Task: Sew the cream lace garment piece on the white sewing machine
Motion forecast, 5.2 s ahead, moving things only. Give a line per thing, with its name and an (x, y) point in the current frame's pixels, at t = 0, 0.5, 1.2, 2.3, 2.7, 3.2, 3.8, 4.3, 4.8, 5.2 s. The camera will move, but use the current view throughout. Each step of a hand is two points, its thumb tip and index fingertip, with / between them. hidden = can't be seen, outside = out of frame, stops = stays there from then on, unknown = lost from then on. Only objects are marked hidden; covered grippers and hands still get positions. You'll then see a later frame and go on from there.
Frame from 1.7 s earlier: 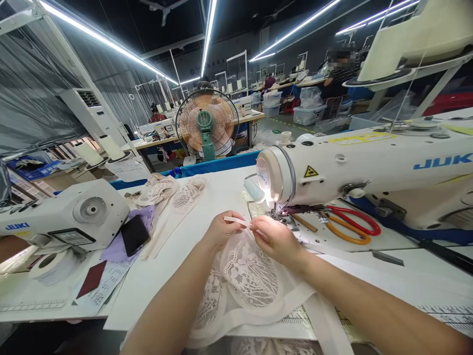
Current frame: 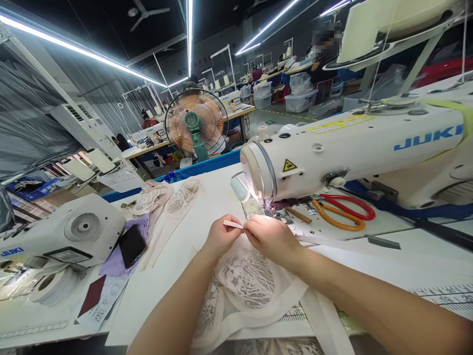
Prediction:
cream lace bra: (248, 279) (238, 277) (244, 279) stops
left hand: (243, 230)/(241, 230) (229, 220)/(226, 221) (241, 228)/(237, 227) (240, 222)/(233, 223) (237, 221)/(231, 223) (239, 221)/(232, 223) (229, 218)/(224, 220) (230, 218)/(223, 210) (240, 227)/(243, 227) (228, 221)/(230, 226)
right hand: (250, 227)/(251, 236) (274, 314)/(291, 329) (250, 228)/(243, 228) (244, 225)/(243, 229) (251, 223)/(248, 227) (249, 222)/(249, 228) (255, 230)/(247, 232) (248, 227)/(244, 233) (248, 230)/(248, 238) (249, 230)/(243, 233)

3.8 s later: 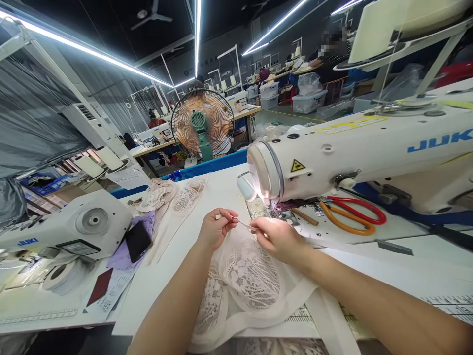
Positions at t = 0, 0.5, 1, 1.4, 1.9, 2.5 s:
left hand: (234, 217)/(229, 219) (235, 217)/(228, 209) (246, 226)/(248, 226) (233, 220)/(235, 225) (246, 234)/(255, 225) (247, 233)/(246, 237)

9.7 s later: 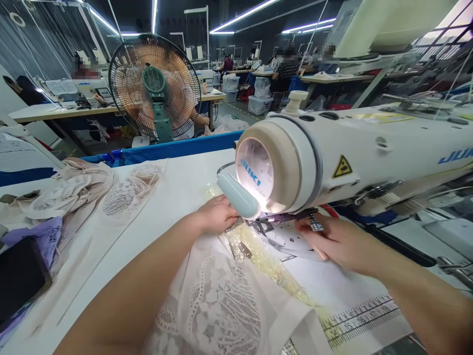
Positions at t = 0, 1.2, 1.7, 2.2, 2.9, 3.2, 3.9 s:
cream lace bra: (225, 306) (222, 301) (223, 301) (225, 302) (236, 314) (239, 315) (240, 316)
wooden-handled awl: hidden (286, 268) (292, 271) (285, 267) (261, 238) (255, 232) (249, 227)

